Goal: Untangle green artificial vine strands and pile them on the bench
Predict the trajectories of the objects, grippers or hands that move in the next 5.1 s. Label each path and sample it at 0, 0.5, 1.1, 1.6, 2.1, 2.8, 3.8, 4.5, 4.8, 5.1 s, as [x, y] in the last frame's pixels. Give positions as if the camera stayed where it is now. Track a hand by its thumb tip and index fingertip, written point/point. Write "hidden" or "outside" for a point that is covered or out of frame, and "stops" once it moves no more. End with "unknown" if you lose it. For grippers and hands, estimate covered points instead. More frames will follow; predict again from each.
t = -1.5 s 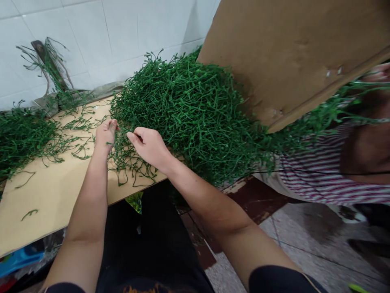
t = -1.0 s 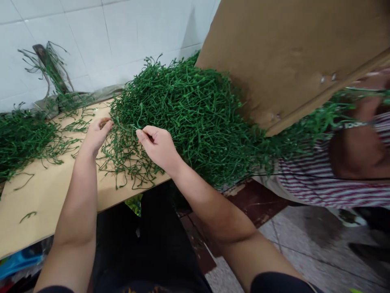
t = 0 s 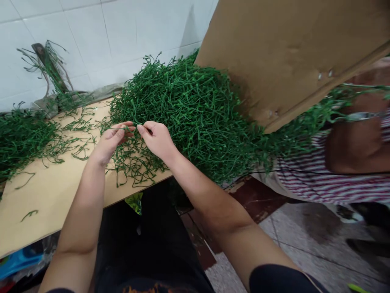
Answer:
short green vine sprig: [127, 127] [132, 131] [157, 89] [169, 81] [169, 70] [167, 42] hidden hidden hidden hidden
long branched green vine stem: hidden hidden hidden hidden hidden hidden hidden [154, 123] [161, 135] [145, 139]
left hand: [130, 128]/[134, 127] [124, 133]/[127, 138] [131, 129]/[131, 126] [145, 152]/[141, 168] [123, 172]/[121, 190] [125, 148]/[130, 152] [105, 129]/[110, 135] [162, 145]/[161, 141] [164, 152]/[161, 160] [127, 157]/[122, 163]
right hand: [137, 128]/[147, 139] [137, 130]/[152, 141] [159, 78]/[156, 105] [176, 72]/[170, 97] unknown

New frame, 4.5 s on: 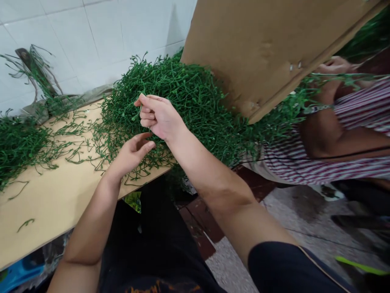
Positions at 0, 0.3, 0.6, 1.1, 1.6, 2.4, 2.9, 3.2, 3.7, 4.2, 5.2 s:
long branched green vine stem: [144, 122] [151, 134] [136, 138] [47, 219] [43, 196] hidden hidden hidden hidden hidden hidden
bunch of green vine sprigs: hidden hidden hidden hidden hidden hidden hidden [42, 110] [56, 104] [90, 137] [151, 154]
left hand: [153, 143]/[152, 139] [156, 150]/[153, 157] [119, 157]/[115, 164] [14, 236]/[25, 232] [15, 220]/[21, 220] [15, 254]/[26, 252] [73, 140]/[72, 136] [40, 119]/[40, 118] [49, 116]/[53, 111] [82, 147]/[78, 136] [78, 181]/[79, 181]
right hand: [137, 86]/[140, 105] [135, 81]/[140, 98] [150, 88]/[152, 95] [113, 164]/[113, 145] [122, 166]/[120, 155] [123, 165]/[122, 157] [121, 163]/[121, 157] [121, 163]/[121, 157] [110, 141]/[117, 137] [77, 146]/[80, 145] [138, 160]/[133, 152]

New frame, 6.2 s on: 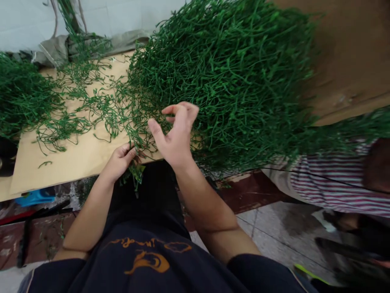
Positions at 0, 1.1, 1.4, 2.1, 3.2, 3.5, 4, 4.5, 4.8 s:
bunch of green vine sprigs: [136, 169] [136, 162] [133, 134] [139, 101] [147, 94] [158, 81] [143, 90] [144, 98] [150, 94]
left hand: [143, 148]/[142, 152] [139, 152]/[137, 161] [146, 152]/[140, 164] [124, 131]/[128, 137] [159, 126]/[157, 135] [180, 159]/[172, 168] [151, 124]/[155, 125] [158, 131]/[159, 140] [168, 157]/[164, 156]
right hand: [146, 123]/[156, 116] [128, 132]/[137, 140] [131, 103]/[140, 115] [140, 95]/[145, 109] [147, 86]/[152, 99] [172, 72]/[172, 87] [148, 89]/[152, 101] [145, 99]/[155, 105] [158, 87]/[162, 101]

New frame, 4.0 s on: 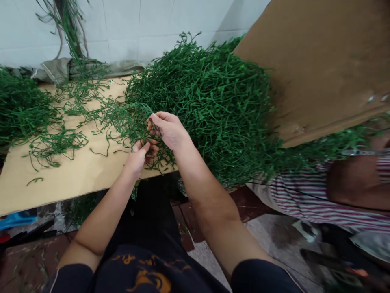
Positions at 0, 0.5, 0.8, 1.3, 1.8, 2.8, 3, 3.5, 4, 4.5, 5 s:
bunch of green vine sprigs: [144, 112] [144, 119] [150, 116] [153, 129] [137, 115] [142, 107] [142, 104] [155, 94] [141, 103] [153, 90] [152, 97]
left hand: [149, 142]/[153, 143] [156, 148]/[157, 157] [167, 175]/[162, 173] [148, 130]/[147, 137] [146, 137]/[145, 148] [154, 132]/[150, 130] [159, 134]/[159, 142] [180, 160]/[170, 173] [158, 127]/[157, 138] [170, 146]/[166, 157] [179, 132]/[179, 141]
right hand: [148, 112]/[151, 122] [145, 120]/[154, 125] [157, 111]/[161, 122] [156, 138]/[165, 142] [136, 113]/[142, 121] [147, 99]/[153, 111] [149, 94]/[153, 107] [166, 79]/[164, 92] [147, 94]/[151, 105] [168, 78]/[168, 89] [158, 85]/[163, 102]

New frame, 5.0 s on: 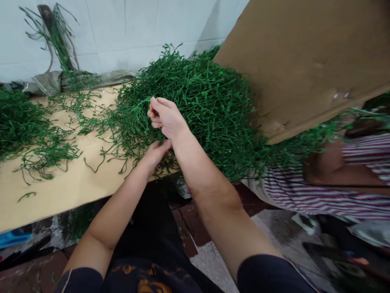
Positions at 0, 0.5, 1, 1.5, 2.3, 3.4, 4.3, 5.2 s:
bunch of green vine sprigs: [142, 106] [145, 115] [143, 119] [133, 114] [126, 114] [123, 108] [124, 110] [121, 113]
left hand: [170, 137]/[171, 145] [150, 142]/[142, 156] [142, 128]/[142, 127] [144, 128]/[145, 135] [131, 123]/[133, 131] [127, 117]/[123, 123] [154, 147]/[150, 153] [120, 122]/[121, 128]
right hand: [146, 95]/[153, 110] [155, 109]/[161, 121] [145, 125]/[155, 125] [141, 109]/[140, 113] [127, 108]/[129, 111] [126, 105]/[127, 111] [130, 106]/[131, 112] [125, 110]/[131, 117]

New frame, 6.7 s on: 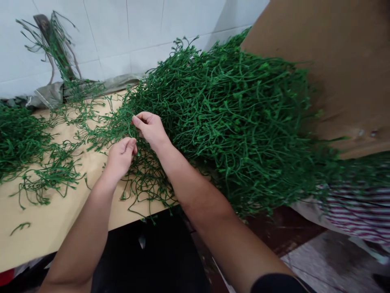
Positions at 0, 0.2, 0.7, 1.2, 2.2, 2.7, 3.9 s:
bunch of green vine sprigs: [127, 124] [128, 120] [122, 123] [142, 115] [124, 125] [121, 123] [136, 118]
left hand: [133, 138]/[132, 153] [148, 152]/[142, 166] [133, 140]/[117, 129] [150, 161]/[151, 169] [133, 138]/[130, 151] [114, 127]/[115, 140] [130, 149]/[125, 165]
right hand: [129, 116]/[134, 124] [137, 115]/[139, 123] [128, 113]/[133, 124] [142, 107]/[148, 119] [127, 119]/[132, 128] [127, 110]/[132, 121] [140, 114]/[147, 119]

